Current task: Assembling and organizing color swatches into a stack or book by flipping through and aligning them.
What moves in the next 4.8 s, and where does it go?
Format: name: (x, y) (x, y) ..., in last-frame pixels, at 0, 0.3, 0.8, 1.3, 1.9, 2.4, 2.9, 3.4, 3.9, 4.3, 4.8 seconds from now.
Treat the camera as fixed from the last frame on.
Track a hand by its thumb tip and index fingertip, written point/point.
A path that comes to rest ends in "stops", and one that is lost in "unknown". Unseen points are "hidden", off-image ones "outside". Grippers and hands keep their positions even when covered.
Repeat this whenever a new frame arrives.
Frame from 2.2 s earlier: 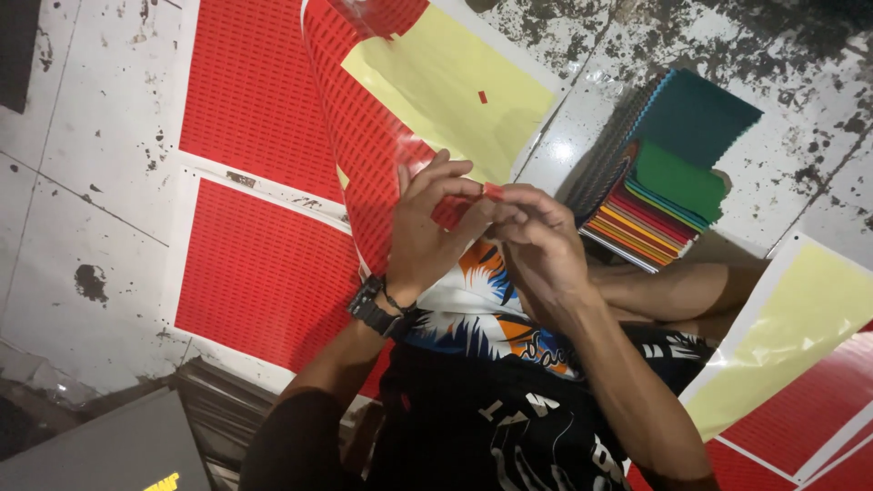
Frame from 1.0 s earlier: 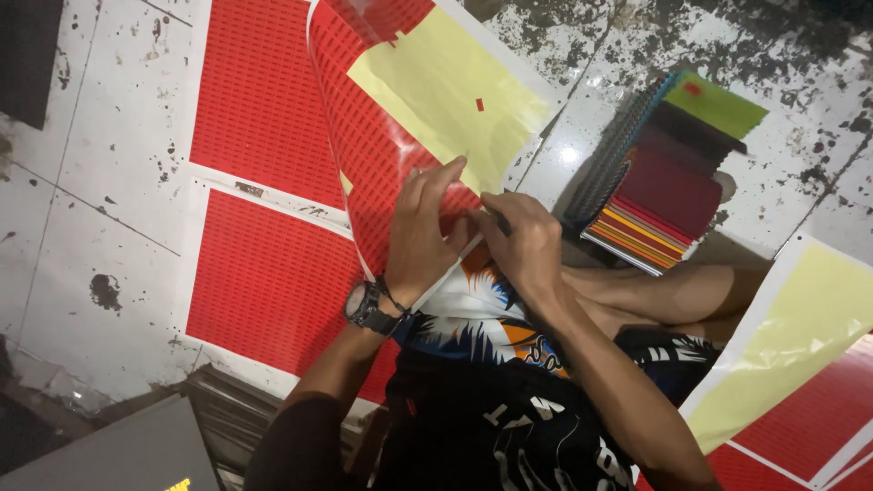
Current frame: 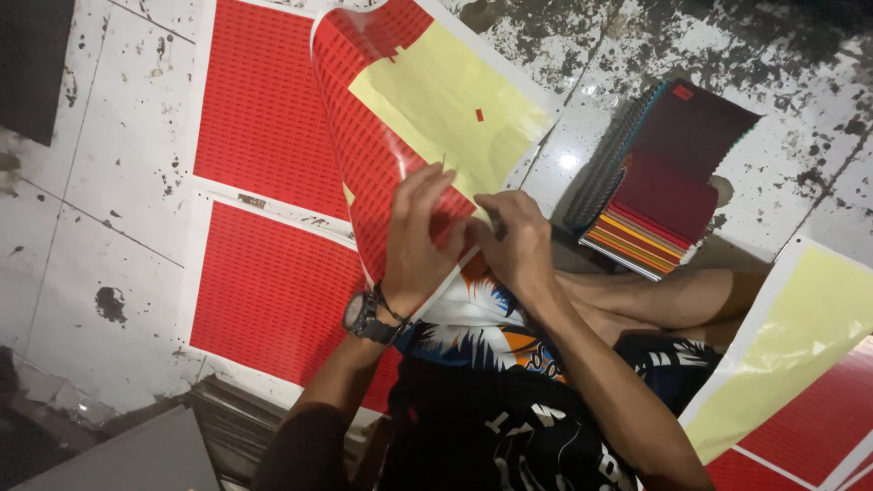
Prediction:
small red sticker: hidden hidden hidden hidden hidden hidden (424, 133) (426, 142) (428, 151) (447, 143) (471, 133)
small red sticker: hidden hidden hidden hidden hidden hidden hidden hidden (417, 122) (419, 126) (449, 106)
left hand: (464, 213)/(451, 171) (471, 226)/(478, 178) (473, 235)/(483, 179) (477, 237)/(478, 177) (462, 210)/(443, 164) (455, 231)/(468, 163) (402, 188)/(387, 140) (452, 230)/(450, 159) (380, 169)/(376, 137) (397, 161)/(390, 144) (446, 212)/(435, 147)
right hand: (472, 222)/(476, 199) (474, 215)/(479, 199) (479, 223)/(483, 206) (476, 224)/(482, 216) (466, 223)/(480, 201) (470, 221)/(475, 204) (460, 257)/(462, 249) (465, 214)/(473, 200) (453, 247)/(459, 237) (435, 240)/(465, 192) (459, 209)/(466, 199)

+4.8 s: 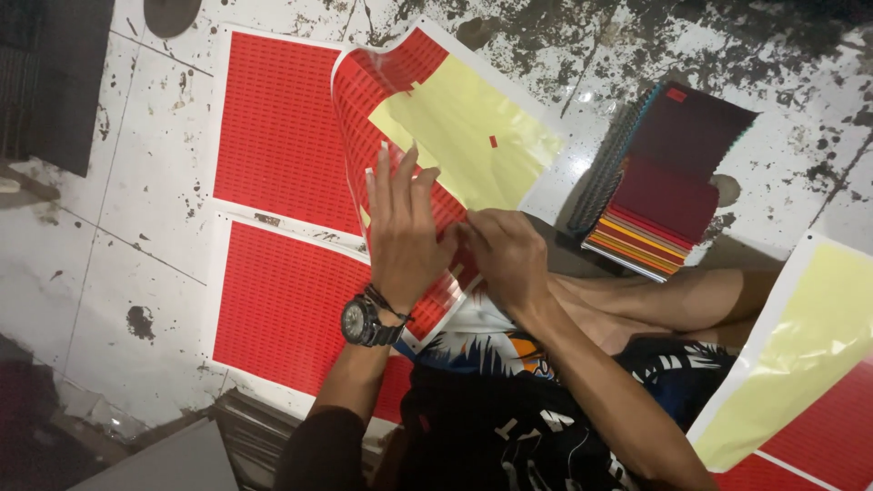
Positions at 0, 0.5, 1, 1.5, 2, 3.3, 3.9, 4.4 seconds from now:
fabric color swatch book: (660, 180) (660, 180) (651, 166) (646, 170) stops
small red sticker: (468, 153) (491, 142) (670, 99) (631, 80) (616, 90) (614, 97) stops
small red sticker: (445, 129) (475, 107) (684, 60) (633, 56) (615, 68) stops
left hand: (451, 227)/(436, 167) (406, 165)/(426, 130) (654, 85)/(664, 97) (624, 72)/(626, 79) (610, 87)/(612, 88) (609, 92)/(609, 93) (616, 92)/(611, 100) (615, 93)/(608, 100)
right hand: (463, 224)/(470, 215) (463, 261)/(476, 248) (705, 109)/(726, 79) (701, 104)/(702, 126) (695, 96)/(701, 115) (691, 100)/(683, 99) (689, 102)/(688, 97) (682, 103)/(678, 96)

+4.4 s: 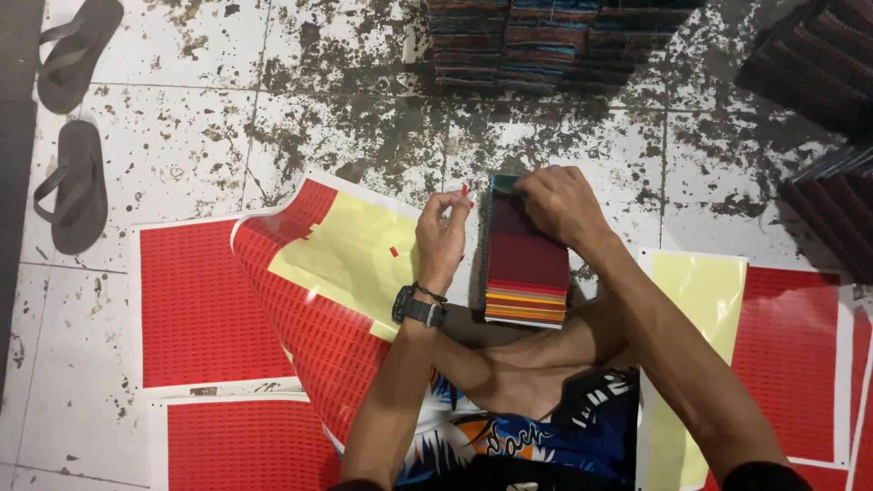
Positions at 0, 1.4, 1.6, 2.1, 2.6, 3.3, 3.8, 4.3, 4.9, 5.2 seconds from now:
small red sticker: (471, 205) (481, 203) (488, 201) (510, 212) (511, 201) (513, 187) (512, 186) hidden hidden hidden
small red sticker: (464, 190) (477, 187) (486, 184) (502, 188) hidden hidden hidden hidden hidden (507, 193)
left hand: (467, 202)/(466, 207) (472, 194)/(480, 202) (477, 191)/(489, 206) (476, 194)/(508, 209) (514, 254)/(497, 205) (513, 270)/(497, 198) (504, 213)/(501, 193) (501, 212)/(505, 188) (485, 205)/(495, 166) (488, 210)/(492, 167)
right hand: (528, 193)/(522, 190) (521, 290)/(530, 283) (523, 260)/(516, 255) (520, 219)/(518, 221) (521, 174)/(525, 181) (524, 187)/(524, 194) (521, 190)/(527, 190) (540, 190)/(541, 170) (528, 219)/(531, 213) (523, 204)/(518, 194)

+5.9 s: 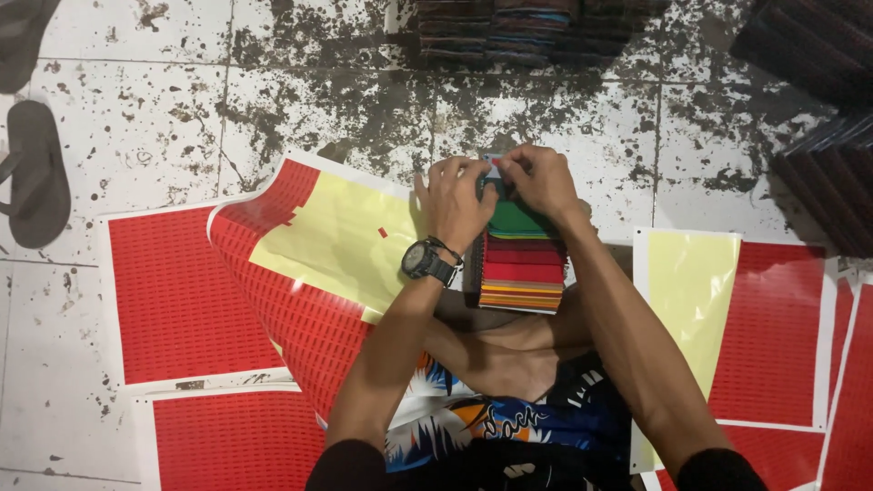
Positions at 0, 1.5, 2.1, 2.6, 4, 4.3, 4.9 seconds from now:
left hand: (488, 187)/(486, 171) (493, 196)/(494, 143) (493, 195)/(493, 148) (491, 196)/(484, 164) (479, 182)/(461, 132) (474, 186)/(460, 135) (482, 188)/(486, 177)
right hand: (504, 167)/(502, 168) (505, 176)/(500, 171) (501, 176)/(497, 174) (505, 167)/(502, 166) (509, 196)/(503, 187) (499, 184)/(496, 181) (500, 167)/(500, 172)

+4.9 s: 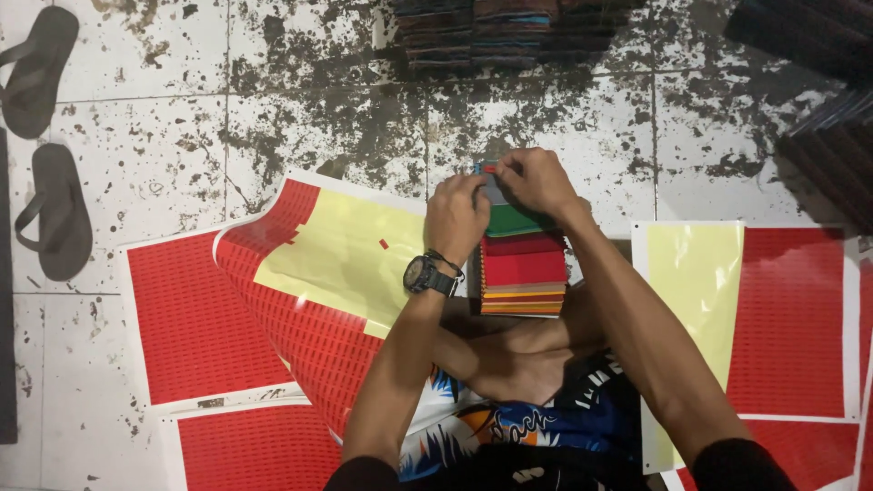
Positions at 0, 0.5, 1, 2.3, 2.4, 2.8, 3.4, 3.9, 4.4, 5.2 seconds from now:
small red sticker: hidden hidden hidden hidden (487, 197) (492, 171) (493, 170) (495, 170) hidden hidden
left hand: (480, 195)/(484, 183) (482, 201)/(487, 176) (471, 197)/(473, 157) (492, 154)/(496, 149) (477, 157)/(480, 149) (466, 187)/(475, 178) (474, 189)/(490, 176) (465, 189)/(472, 175) (459, 169)/(469, 157) (452, 141)/(457, 129)
right hand: (497, 172)/(498, 177) (507, 172)/(513, 155) (512, 176)/(516, 178) (496, 204)/(491, 200) (499, 200)/(495, 198) (503, 178)/(499, 180) (506, 181)/(505, 180) (506, 166)/(513, 168) (507, 168)/(515, 173) (502, 182)/(498, 184)

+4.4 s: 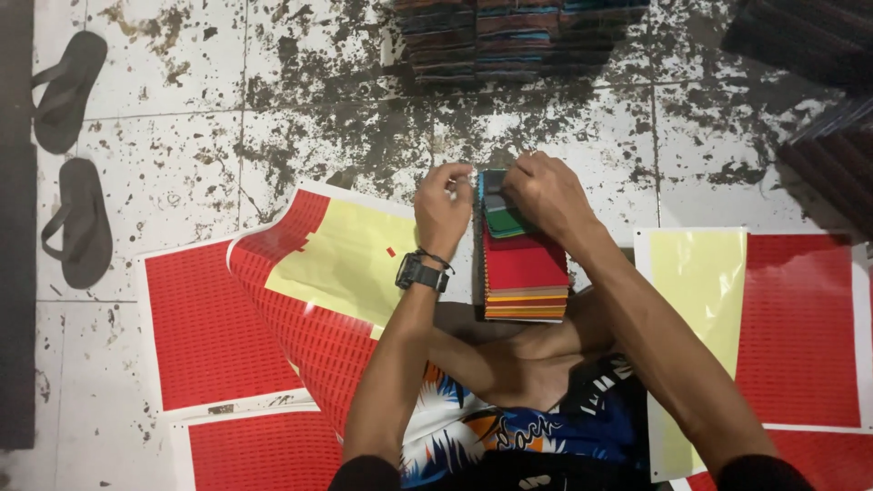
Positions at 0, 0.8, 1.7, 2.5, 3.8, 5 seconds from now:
left hand: (461, 181)/(471, 170) (455, 155)/(460, 143) (474, 192)/(493, 184) (452, 155)/(460, 142) (455, 165)/(457, 157) (480, 202)/(480, 181)
right hand: (508, 180)/(516, 185) (503, 193)/(499, 195) (503, 184)/(507, 188) (509, 207)/(504, 190) (503, 190)/(503, 195) (515, 173)/(528, 182)

